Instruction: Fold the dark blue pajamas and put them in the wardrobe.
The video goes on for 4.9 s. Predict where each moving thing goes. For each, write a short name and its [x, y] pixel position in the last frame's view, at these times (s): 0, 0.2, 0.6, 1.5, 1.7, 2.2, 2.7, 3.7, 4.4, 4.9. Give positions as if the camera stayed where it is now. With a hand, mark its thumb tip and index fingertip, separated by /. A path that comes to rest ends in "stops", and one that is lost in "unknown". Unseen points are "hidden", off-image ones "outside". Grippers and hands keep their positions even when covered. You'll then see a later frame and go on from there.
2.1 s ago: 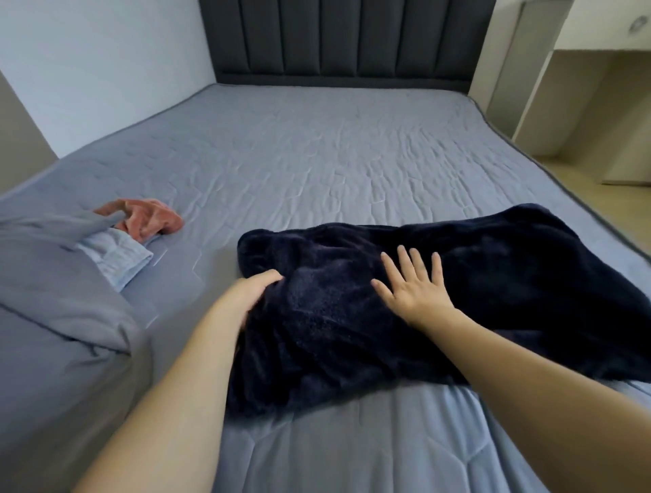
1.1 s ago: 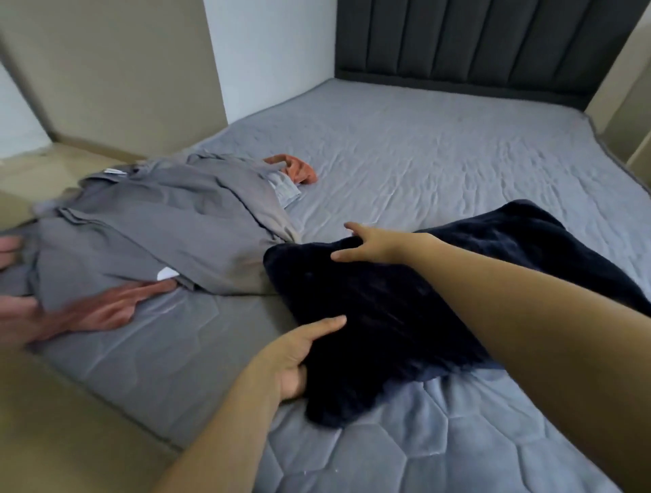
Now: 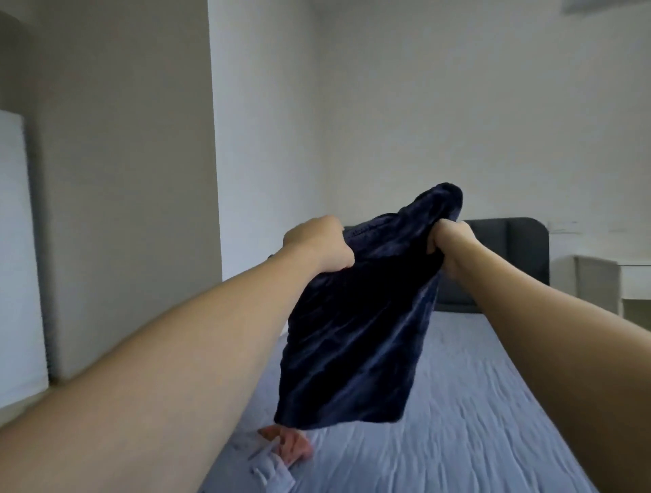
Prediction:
dark blue fleece pajamas: [361, 315] [427, 348] outside outside outside [320, 459] outside outside outside outside
left hand: [338, 259]/[335, 252] [403, 312]/[394, 301] outside outside outside [273, 353]/[240, 399] outside outside outside outside
right hand: [436, 251]/[426, 237] [504, 285]/[487, 271] outside outside outside [358, 347]/[359, 353] outside outside outside outside

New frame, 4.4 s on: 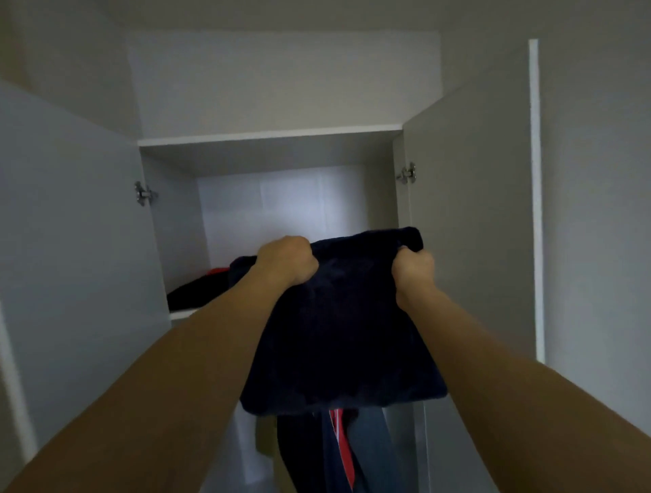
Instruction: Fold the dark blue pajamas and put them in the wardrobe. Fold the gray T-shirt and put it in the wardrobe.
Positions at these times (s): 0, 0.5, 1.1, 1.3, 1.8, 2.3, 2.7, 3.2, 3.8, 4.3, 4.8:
dark blue fleece pajamas: [344, 325] [327, 245] [330, 287] [328, 288] [327, 287] [331, 265] [331, 265] [331, 265] [331, 265] hidden hidden
left hand: [303, 257]/[301, 266] [306, 210]/[307, 214] [312, 264]/[307, 267] [311, 266]/[307, 267] [314, 266]/[306, 267] [313, 233]/[308, 231] [341, 239]/[335, 227] [402, 260]/[398, 240] outside unknown
right hand: [399, 250]/[399, 249] [356, 206]/[361, 205] [343, 261]/[348, 263] [341, 258]/[346, 261] [340, 259]/[346, 263] [355, 232]/[367, 229] [385, 245]/[393, 228] [464, 274]/[477, 245] unknown

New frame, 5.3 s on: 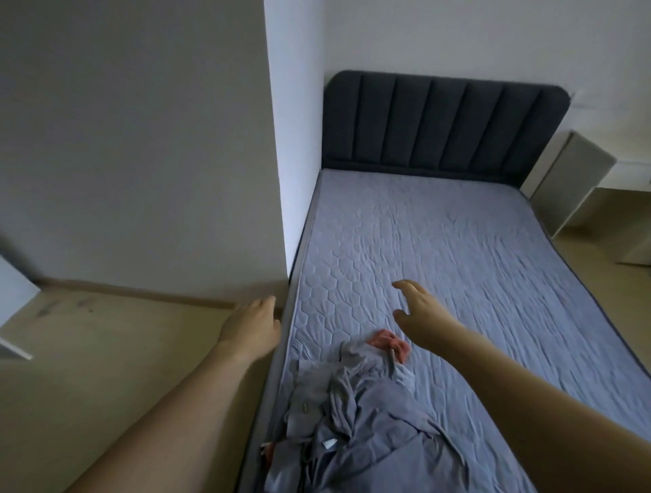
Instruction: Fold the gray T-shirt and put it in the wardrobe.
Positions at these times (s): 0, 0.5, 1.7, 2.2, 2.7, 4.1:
gray printed T-shirt: [387, 437] [390, 434] [399, 457] [602, 401] outside outside
left hand: [274, 316]/[270, 299] [345, 409]/[338, 415] [374, 383]/[379, 387] [555, 326]/[559, 329] outside outside
right hand: [392, 309]/[393, 280] [392, 389]/[388, 368] [388, 410]/[390, 409] [525, 404]/[519, 400] outside outside

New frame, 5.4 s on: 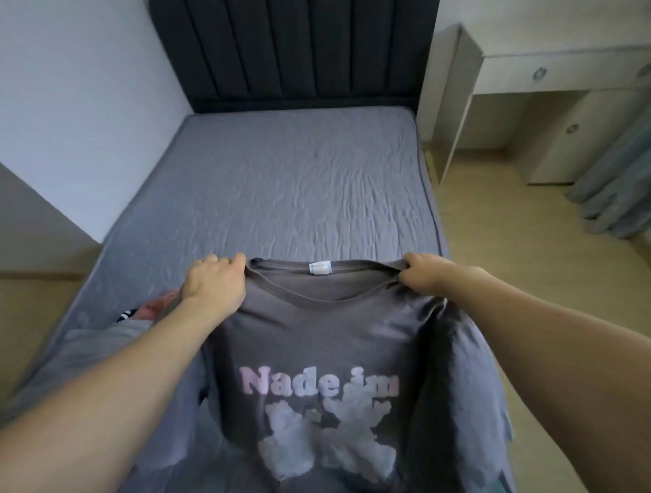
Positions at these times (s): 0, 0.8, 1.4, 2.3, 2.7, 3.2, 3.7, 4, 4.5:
gray printed T-shirt: [331, 407] [333, 372] [325, 388] [346, 380] [340, 399] [335, 438] [331, 467] [332, 482] [332, 466]
left hand: [233, 271]/[236, 267] [313, 324]/[304, 309] [241, 323]/[237, 306] [357, 346]/[348, 325] [350, 374]/[346, 352] [279, 436]/[277, 442] [256, 459]/[257, 458] [224, 461]/[222, 449] [288, 457]/[276, 431]
right hand: [400, 278]/[403, 274] [346, 329]/[352, 311] [368, 340]/[385, 330] [378, 340]/[381, 322] [395, 401]/[420, 383] [402, 464]/[408, 470] outside outside [366, 470]/[376, 442]

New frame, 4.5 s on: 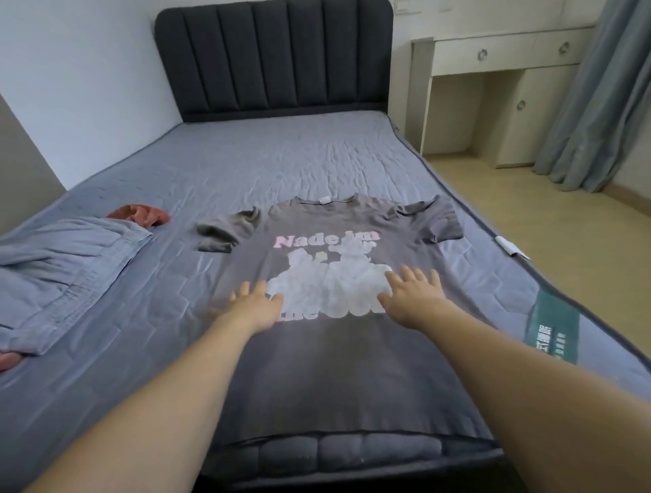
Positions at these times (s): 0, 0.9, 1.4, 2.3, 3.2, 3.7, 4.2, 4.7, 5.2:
gray printed T-shirt: [336, 305] [337, 280] [335, 279] [338, 286] [324, 284] [314, 281] [284, 271] [318, 266] [338, 284]
left hand: [277, 293]/[261, 281] [302, 209]/[291, 201] [286, 213]/[289, 208] [288, 229]/[289, 210] [288, 231]/[291, 221] [223, 241]/[206, 234] [199, 240]/[201, 244] [282, 254]/[284, 235] [286, 256]/[287, 239]
right hand: [380, 289]/[389, 268] [348, 207]/[357, 197] [360, 208]/[362, 207] [389, 213]/[390, 213] [326, 232]/[334, 219] [293, 221]/[297, 217] [233, 207]/[231, 207] [262, 207]/[277, 218] [305, 211]/[313, 204]

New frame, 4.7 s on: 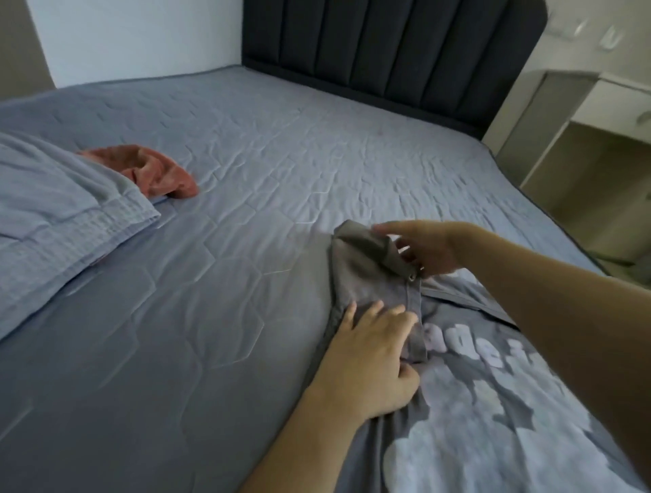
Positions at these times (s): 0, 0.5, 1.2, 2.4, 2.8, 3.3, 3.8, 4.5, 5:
gray printed T-shirt: [478, 417] [489, 452] [516, 483] [508, 475] [462, 447] [468, 453] [459, 442] outside outside
left hand: [404, 358]/[411, 314] [403, 357]/[402, 315] [568, 330]/[562, 324] [559, 310]/[541, 323] [506, 317]/[500, 320] [519, 311]/[511, 323] [512, 307]/[509, 319] [542, 404]/[522, 362] unknown
right hand: [372, 238]/[382, 262] [428, 264]/[439, 254] outside outside/[631, 384] [601, 334]/[584, 331] [593, 305]/[601, 316] [584, 304]/[575, 308] [614, 438]/[592, 388] outside

